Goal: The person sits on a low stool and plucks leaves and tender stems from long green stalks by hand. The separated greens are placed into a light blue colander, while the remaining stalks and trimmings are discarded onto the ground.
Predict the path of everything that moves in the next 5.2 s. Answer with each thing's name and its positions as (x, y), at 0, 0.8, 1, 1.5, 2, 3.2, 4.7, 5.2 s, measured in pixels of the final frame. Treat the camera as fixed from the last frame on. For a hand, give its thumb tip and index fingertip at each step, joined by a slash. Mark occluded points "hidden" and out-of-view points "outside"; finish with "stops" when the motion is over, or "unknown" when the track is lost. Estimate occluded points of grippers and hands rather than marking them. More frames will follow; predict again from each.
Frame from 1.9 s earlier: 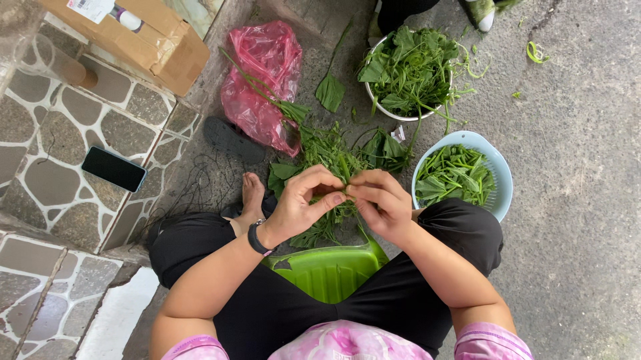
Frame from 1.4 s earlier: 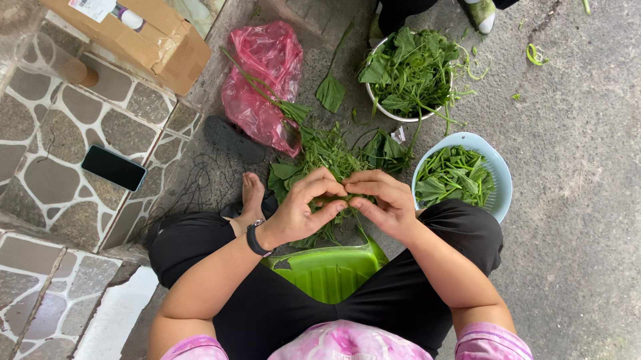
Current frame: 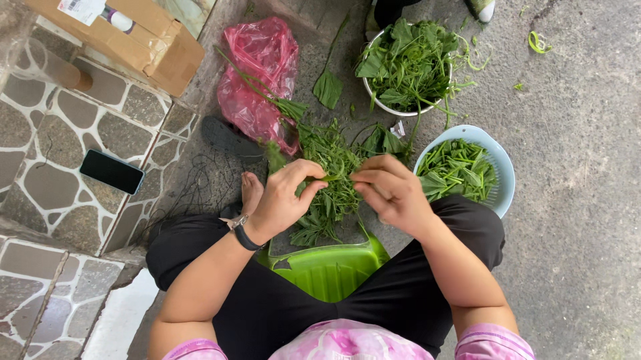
long green leafy stalk: (319, 178) (334, 179) (328, 186) (330, 179) (330, 186) (302, 167) (242, 136) (334, 171)
left hand: (325, 181)/(325, 176) (340, 192)/(339, 179) (327, 176)/(326, 189) (332, 186)/(330, 183) (328, 183)/(324, 193) (286, 146)/(300, 153) (274, 148)/(291, 131) (319, 166)/(345, 154)
right hand: (356, 184)/(353, 179) (337, 186)/(336, 182) (332, 191)/(332, 186) (332, 191)/(333, 188) (334, 193)/(334, 194) (340, 212)/(344, 216) (335, 172)/(331, 159) (346, 174)/(343, 163)

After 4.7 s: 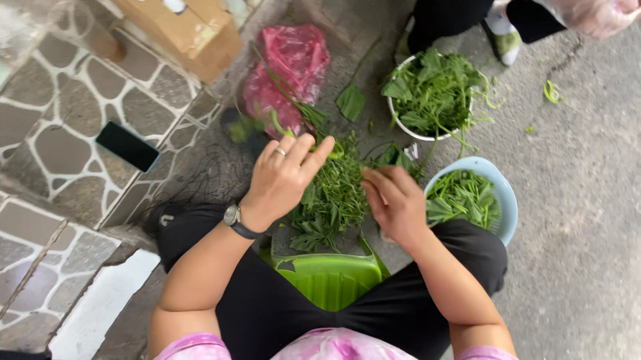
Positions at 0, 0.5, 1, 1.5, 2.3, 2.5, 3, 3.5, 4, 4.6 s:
long green leafy stalk: (285, 135) (368, 184) (373, 189) (361, 186) (311, 136) (321, 143) (375, 168) (382, 185) (384, 184) (303, 141)
left hand: (314, 152)/(333, 138) (354, 176)/(381, 169) (362, 190)/(385, 176) (361, 176)/(362, 180) (293, 94)/(308, 105) (316, 110)/(328, 123) (372, 175)/(378, 158) (379, 188)/(389, 181) (376, 186)/(384, 177) (381, 180)/(386, 184)
right hand: (362, 184)/(361, 171) (379, 189)/(378, 177) (377, 192)/(373, 193) (370, 205)/(369, 207) (328, 239)/(341, 238) (347, 220)/(343, 216) (381, 179)/(377, 172) (384, 187)/(387, 175) (442, 178)/(445, 174) (388, 190)/(388, 177)

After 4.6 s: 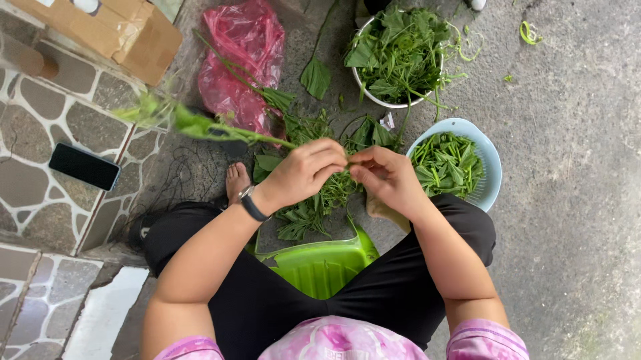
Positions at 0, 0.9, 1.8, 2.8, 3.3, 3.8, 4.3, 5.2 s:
long green leafy stalk: (250, 137) (349, 177) (338, 169) (334, 166) (330, 164) (323, 160) stops
left hand: (342, 164)/(347, 168) (342, 178)/(355, 167) (337, 173)/(339, 160) (331, 163)/(334, 156) (329, 166)/(334, 158) (323, 158)/(327, 154) (326, 158)/(330, 154) (320, 154)/(325, 152)
right hand: (351, 172)/(349, 159) (364, 185)/(357, 172) (342, 171)/(346, 166) (335, 174)/(340, 167) (333, 177)/(329, 178) (320, 173)/(316, 169) (323, 175)/(323, 174) (325, 180)/(322, 180)

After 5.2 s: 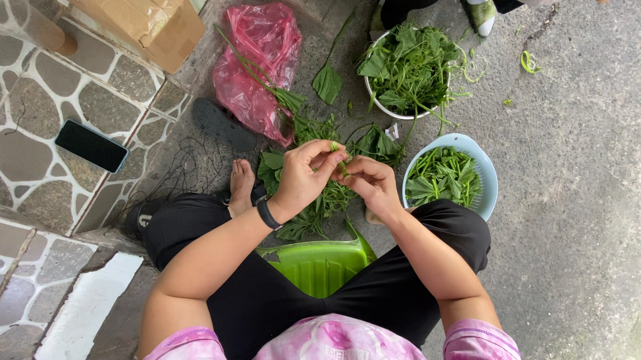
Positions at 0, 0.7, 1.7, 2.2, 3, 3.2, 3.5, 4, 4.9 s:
long green leafy stalk: (340, 161) (338, 161) (338, 156) (344, 154) (329, 143) (340, 145) (327, 132) (220, 78) (261, 143)
left hand: (339, 152)/(344, 151) (336, 148)/(341, 145) (338, 149)/(342, 147) (344, 156)/(346, 150) (331, 143)/(338, 149) (344, 154)/(348, 150) (334, 145)/(339, 149) (228, 74)/(216, 53) (316, 153)/(337, 145)
right hand: (340, 178)/(338, 178) (342, 182)/(341, 185) (337, 177)/(336, 182) (336, 168)/(332, 171) (332, 180)/(323, 175) (332, 170)/(327, 173) (328, 188)/(325, 191) (326, 210)/(327, 210) (367, 148)/(363, 142)

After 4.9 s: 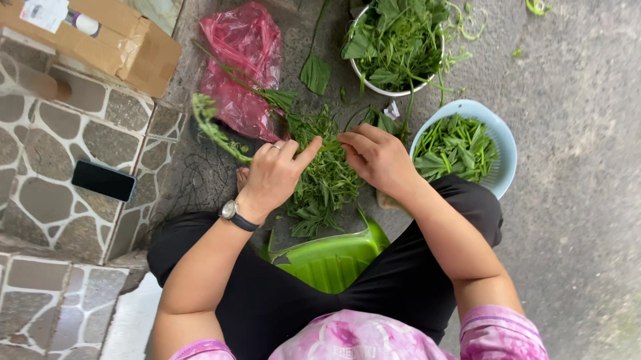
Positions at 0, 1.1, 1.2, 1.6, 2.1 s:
long green leafy stalk: (240, 155) (314, 172) (311, 170) (306, 168) (309, 172)
left hand: (298, 154)/(318, 142) (315, 169)/(330, 156) (313, 168)/(330, 159) (309, 165)/(326, 161) (318, 171)/(330, 166)
right hand: (344, 141)/(339, 136) (324, 176)/(320, 172) (323, 178)/(319, 173) (321, 182)/(320, 178) (326, 181)/(325, 180)

